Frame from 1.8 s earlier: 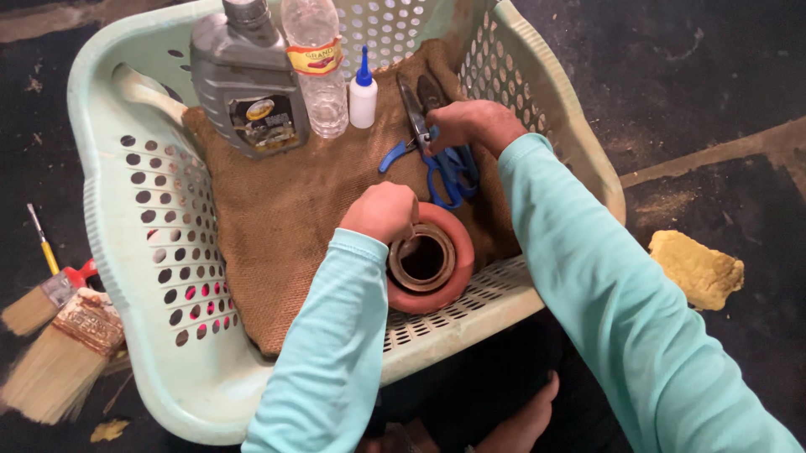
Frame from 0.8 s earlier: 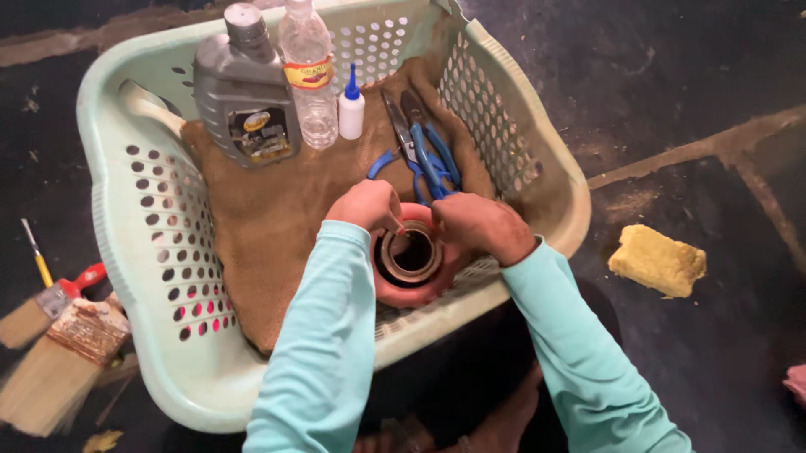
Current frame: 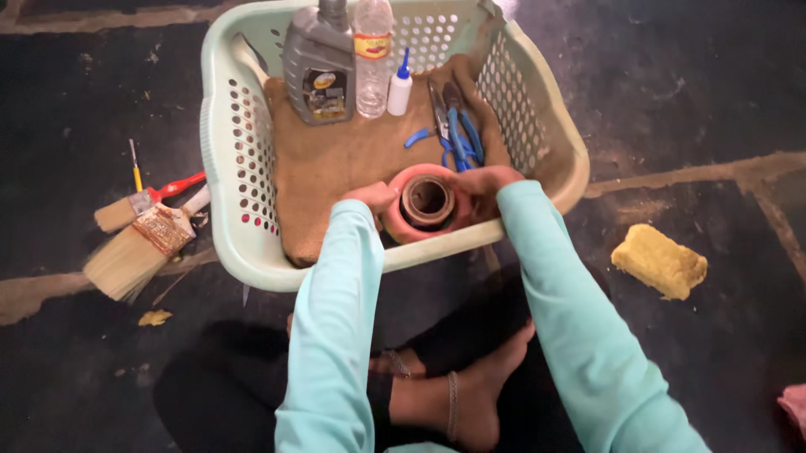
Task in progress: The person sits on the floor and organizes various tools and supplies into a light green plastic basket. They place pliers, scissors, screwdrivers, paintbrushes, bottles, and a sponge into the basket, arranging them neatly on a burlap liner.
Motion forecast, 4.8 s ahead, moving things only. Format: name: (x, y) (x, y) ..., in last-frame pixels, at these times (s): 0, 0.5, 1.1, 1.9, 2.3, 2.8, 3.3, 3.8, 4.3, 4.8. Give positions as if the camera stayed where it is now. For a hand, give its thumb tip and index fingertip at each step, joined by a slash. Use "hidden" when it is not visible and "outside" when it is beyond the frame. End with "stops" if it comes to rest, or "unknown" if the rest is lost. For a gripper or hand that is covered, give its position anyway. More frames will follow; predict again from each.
left hand: (396, 191)/(388, 202) (397, 188)/(391, 208) (398, 177)/(411, 190) (397, 179)/(375, 185) (408, 198)/(384, 202) (404, 203)/(388, 201) (404, 206)/(390, 204) (406, 197)/(386, 185) (406, 200)/(403, 172) (410, 199)/(386, 190)
right hand: (453, 182)/(453, 203) (433, 160)/(423, 195) (420, 157)/(415, 182) (417, 166)/(433, 185) (422, 197)/(438, 196) (430, 197)/(442, 177) (427, 201)/(442, 179) (417, 209)/(427, 167) (421, 174)/(422, 167) (418, 189)/(418, 169)

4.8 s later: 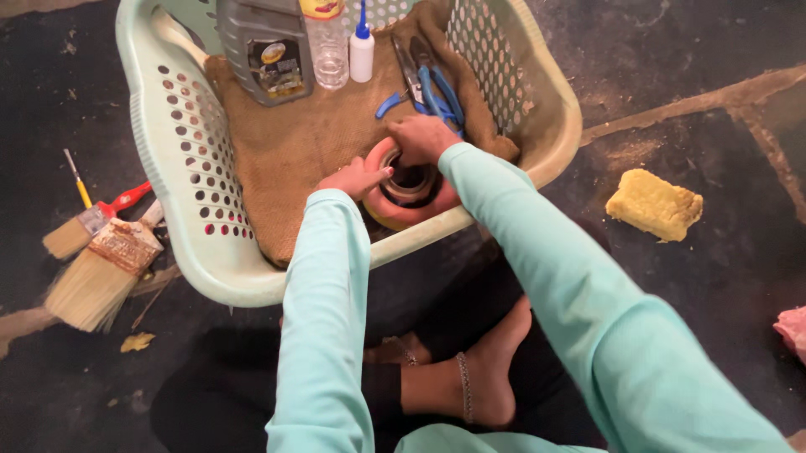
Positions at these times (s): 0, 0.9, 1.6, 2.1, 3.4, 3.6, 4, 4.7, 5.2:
pink-handled scissors: hidden hidden hidden hidden (224, 245) (224, 245) (215, 234) (209, 264) (227, 290)
left hand: (392, 172)/(364, 164) (367, 145)/(382, 181) (359, 131)/(384, 161) (354, 128)/(376, 173) (226, 277)/(209, 274) (240, 278)/(221, 271) (232, 270)/(225, 267) (121, 281)/(102, 273) (130, 283)/(117, 275)
right hand: (399, 161)/(397, 138) (425, 97)/(440, 124) (410, 114)/(398, 164) (404, 118)/(426, 158) (195, 351)/(176, 337) (222, 289)/(205, 281) (221, 254)/(198, 237) (224, 285)/(211, 257) (230, 306)/(238, 284)

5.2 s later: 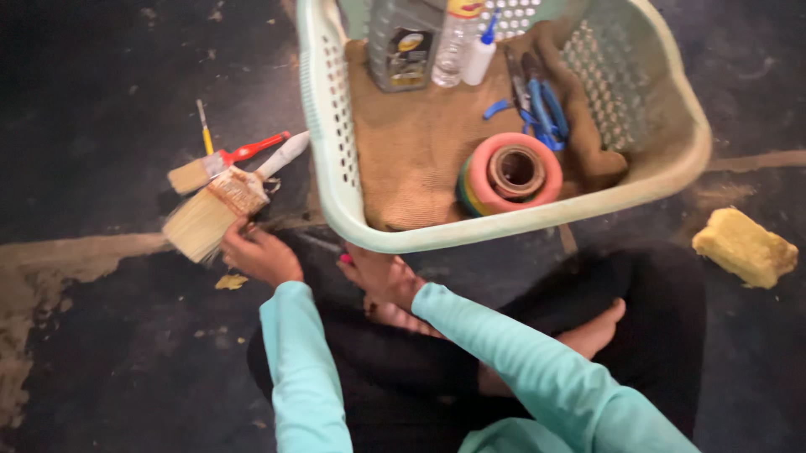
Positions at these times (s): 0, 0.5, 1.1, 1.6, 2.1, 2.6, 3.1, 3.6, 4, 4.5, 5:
pink-handled scissors: (335, 252) (431, 312) (306, 255) (220, 229) (214, 227) (202, 227) (189, 249) (145, 268) (165, 264) (159, 272) (164, 262)
large white-handled paintbrush: (234, 196) (234, 196) (234, 196) (234, 196) (234, 196) (234, 196) (219, 196) (239, 128) (262, 110) stops
small red-handled paintbrush: (217, 164) (217, 164) (217, 164) (217, 164) (217, 164) (217, 164) (217, 164) (217, 164) (217, 164) (200, 152) (220, 167)
bunch of green and yellow screwdrivers: (208, 140) (208, 140) (208, 140) (208, 140) (208, 140) (208, 140) (208, 140) (208, 140) (208, 140) (201, 192) (262, 231)
thin rusty metal file: hidden hidden hidden hidden hidden hidden (216, 245) (158, 258) (170, 256) (166, 264) (172, 258)
left hand: (252, 230)/(244, 221) (262, 246)/(256, 240) (216, 219)/(220, 210) (215, 208)/(217, 207) (208, 208)/(216, 207) (209, 209)/(206, 200) (170, 229)/(180, 231) (115, 260)/(134, 259) (149, 246)/(156, 245) (141, 251)/(146, 249) (145, 240)/(155, 240)
right hand: (338, 266)/(346, 248) (466, 318)/(451, 298) (321, 263)/(315, 250) (263, 209)/(255, 199) (292, 247)/(277, 232) (310, 232)/(310, 228) (247, 196)/(226, 161) (236, 149)/(254, 133) (221, 174)/(239, 147) (176, 222)/(161, 192) (268, 246)/(249, 231)

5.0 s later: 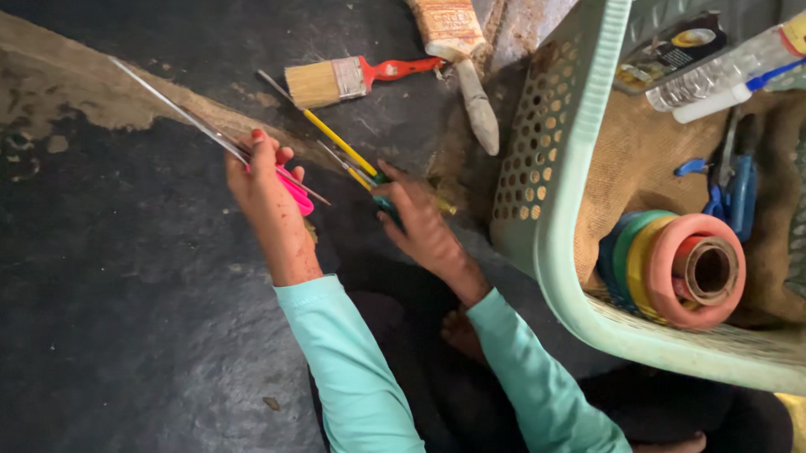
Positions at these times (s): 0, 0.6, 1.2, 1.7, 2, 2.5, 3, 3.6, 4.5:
pink-handled scissors: (258, 167) (256, 161) (318, 119) (385, 178) stops
bunch of green and yellow screwdrivers: (371, 180) (374, 181) (386, 163) (373, 252) (443, 257) (634, 189) (513, 186) (459, 182) (495, 195)
thin rusty metal file: (271, 167) (295, 186) hidden hidden hidden hidden hidden hidden hidden
left hand: (258, 134)/(264, 136) (271, 138)/(277, 142) (334, 121)/(332, 143) (364, 210)/(372, 177) (477, 359)/(506, 310) (746, 246)/(705, 247) (544, 195)/(543, 205) (476, 228)/(458, 198) (543, 190)/(514, 192)
right hand: (381, 216)/(376, 190) (369, 200)/(394, 174) (385, 201)/(422, 174) (417, 353)/(435, 291) (596, 442)/(584, 367) (790, 243)/(791, 232) (577, 206)/(588, 197) (636, 198)/(638, 191) (623, 189)/(636, 183)

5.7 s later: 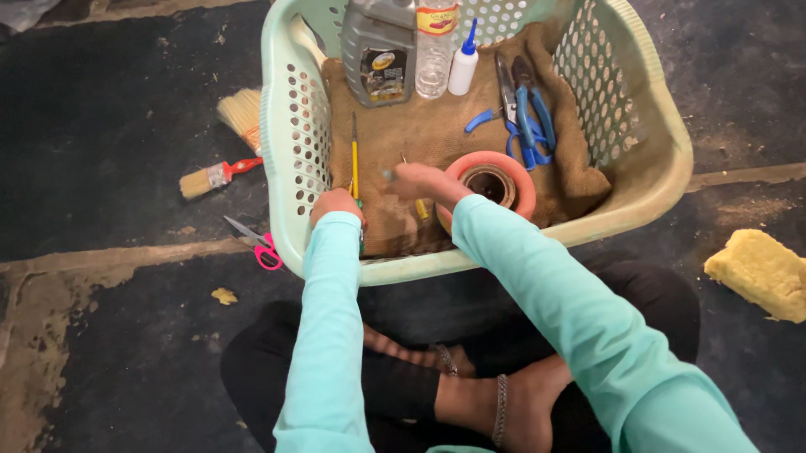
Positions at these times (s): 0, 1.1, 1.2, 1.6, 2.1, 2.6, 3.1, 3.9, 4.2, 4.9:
bunch of green and yellow screwdrivers: (356, 201) (360, 205) (360, 206) (359, 205) (360, 205) (367, 212) (363, 216) (359, 218) stops
left hand: (356, 216)/(345, 209) (365, 221)/(346, 208) (364, 221)/(345, 208) (351, 207)/(346, 206) (361, 208)/(356, 198) (359, 208)/(360, 206) (363, 225)/(363, 215) (340, 204)/(340, 201) (350, 213)/(347, 209) (340, 207)/(340, 205)
right hand: (385, 193)/(400, 191) (393, 218)/(401, 203) (382, 214)/(382, 203) (368, 221)/(364, 205) (398, 227)/(404, 222) (382, 225)/(377, 218) (381, 220)/(380, 216) (370, 223)/(373, 207) (367, 228)/(375, 213) (389, 219)/(390, 218)

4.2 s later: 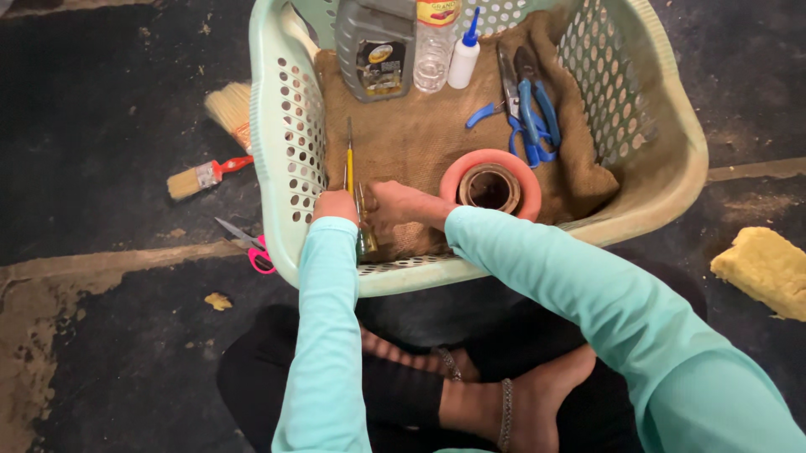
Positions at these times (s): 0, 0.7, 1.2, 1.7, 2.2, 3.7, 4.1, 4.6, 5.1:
pink-handled scissors: (253, 247) (253, 247) (253, 247) (253, 247) (255, 257) (202, 269) (209, 262) (190, 278) (171, 296)
thin rusty metal file: hidden hidden hidden hidden hidden (265, 272) (295, 291) hidden hidden
left hand: (349, 208)/(345, 203) (339, 203)/(339, 201) (227, 264)/(224, 259) (239, 255)/(235, 249) (211, 264)/(216, 259) (194, 259)/(192, 256) (221, 252)/(215, 249) (215, 268)/(205, 268) (175, 285)/(174, 276)
right hand: (367, 224)/(375, 208) (389, 215)/(391, 214) (375, 160)/(371, 150) (236, 327)/(235, 323) (240, 289)/(236, 261) (279, 293)/(285, 279) (323, 317)/(325, 305) (525, 199)/(515, 201) (447, 111)/(457, 109)

